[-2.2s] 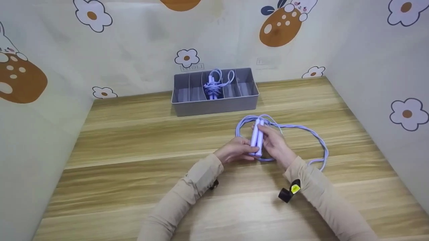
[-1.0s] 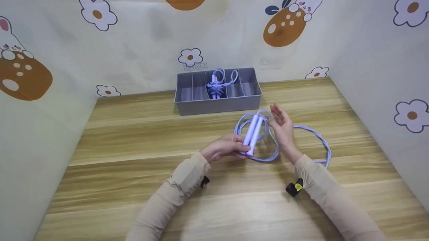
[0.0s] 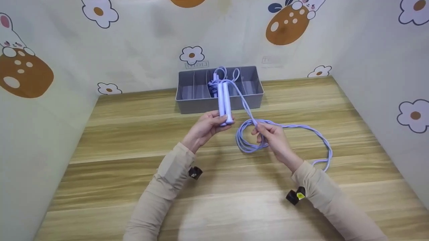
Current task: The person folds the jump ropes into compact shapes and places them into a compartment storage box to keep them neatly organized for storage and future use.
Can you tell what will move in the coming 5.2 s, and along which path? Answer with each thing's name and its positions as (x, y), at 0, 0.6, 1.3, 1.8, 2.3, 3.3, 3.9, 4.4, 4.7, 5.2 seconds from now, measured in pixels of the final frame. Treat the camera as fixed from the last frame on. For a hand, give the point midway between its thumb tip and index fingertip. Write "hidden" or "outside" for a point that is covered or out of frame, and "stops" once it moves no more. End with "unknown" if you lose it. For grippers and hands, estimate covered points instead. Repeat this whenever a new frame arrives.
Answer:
lavender jump rope: (225, 104) (239, 128) (251, 146) (254, 142) (249, 136) (240, 128) (223, 113) (215, 107) (215, 110) (226, 125)
left hand: (227, 118) (232, 143) (232, 150) (237, 144) (236, 136) (229, 133) (217, 123) (208, 119) (208, 121) (215, 136)
right hand: (251, 129) (239, 146) (245, 144) (240, 134) (238, 131) (241, 135) (248, 132) (251, 142) (250, 144) (248, 146)

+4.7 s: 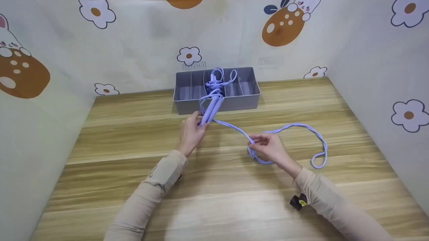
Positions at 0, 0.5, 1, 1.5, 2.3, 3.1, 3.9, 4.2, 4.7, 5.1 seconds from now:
lavender jump rope: (212, 110) (222, 125) (228, 141) (235, 145) (226, 127) (214, 117) (205, 115) (213, 121) (222, 129) (228, 141)
left hand: (205, 121) (212, 136) (220, 149) (222, 152) (219, 138) (207, 130) (199, 128) (205, 134) (210, 141) (216, 148)
right hand: (247, 144) (244, 145) (235, 136) (226, 125) (228, 128) (227, 139) (231, 149) (232, 149) (228, 141) (228, 131)

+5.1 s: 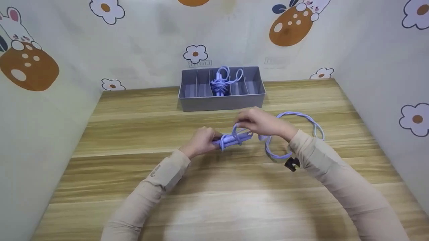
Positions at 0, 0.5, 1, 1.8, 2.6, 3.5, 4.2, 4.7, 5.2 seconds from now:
lavender jump rope: (233, 139) (239, 147) (235, 130) (224, 121) (216, 112) (219, 116) (226, 135) (236, 145) (232, 134)
left hand: (220, 146) (227, 151) (225, 138) (215, 131) (207, 123) (208, 129) (215, 142) (218, 145) (216, 137)
right hand: (233, 129) (230, 130) (226, 127) (230, 130) (232, 136) (237, 144) (232, 133) (234, 134) (227, 119)

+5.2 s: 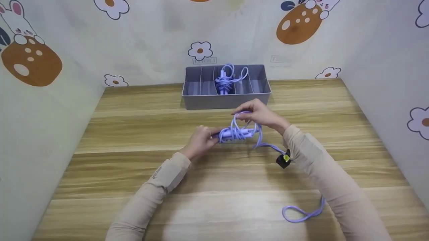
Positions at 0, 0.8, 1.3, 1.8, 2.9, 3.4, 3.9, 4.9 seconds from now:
lavender jump rope: (236, 134) (237, 125) (223, 113) (213, 105) (208, 104) (222, 114) (236, 136) (245, 142)
left hand: (220, 136) (225, 132) (215, 123) (208, 118) (204, 116) (209, 129) (219, 140) (227, 142)

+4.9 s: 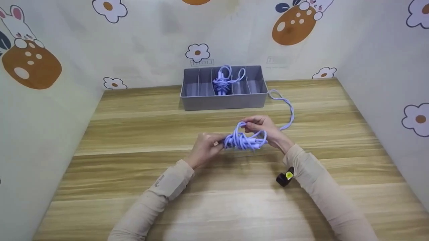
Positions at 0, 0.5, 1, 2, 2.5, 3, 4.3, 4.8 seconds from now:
lavender jump rope: (243, 141) (233, 127) (225, 116) (211, 107) (227, 131) (245, 149) (228, 120) (211, 110)
left hand: (225, 142) (222, 136) (216, 127) (204, 119) (216, 137) (228, 149) (217, 129) (203, 121)
right hand: (241, 125) (244, 129) (236, 136) (238, 140) (233, 135) (238, 126) (233, 136) (239, 139)

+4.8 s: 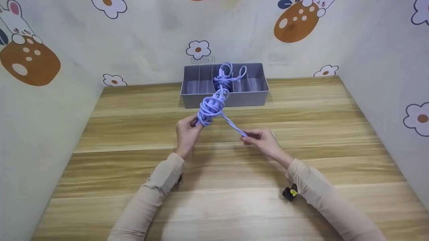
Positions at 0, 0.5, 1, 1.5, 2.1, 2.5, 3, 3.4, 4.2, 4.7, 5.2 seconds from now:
lavender jump rope: (212, 108) (215, 112) (232, 137) (245, 143) (233, 124) (234, 123) (233, 125) (234, 126) (238, 129) stops
left hand: (204, 119) (204, 124) (219, 140) (229, 144) (222, 134) (224, 136) (224, 139) (225, 141) (225, 139) stops
right hand: (239, 137) (239, 145) (232, 132) (236, 127) (242, 130) (242, 139) (242, 140) (244, 136) (249, 131) stops

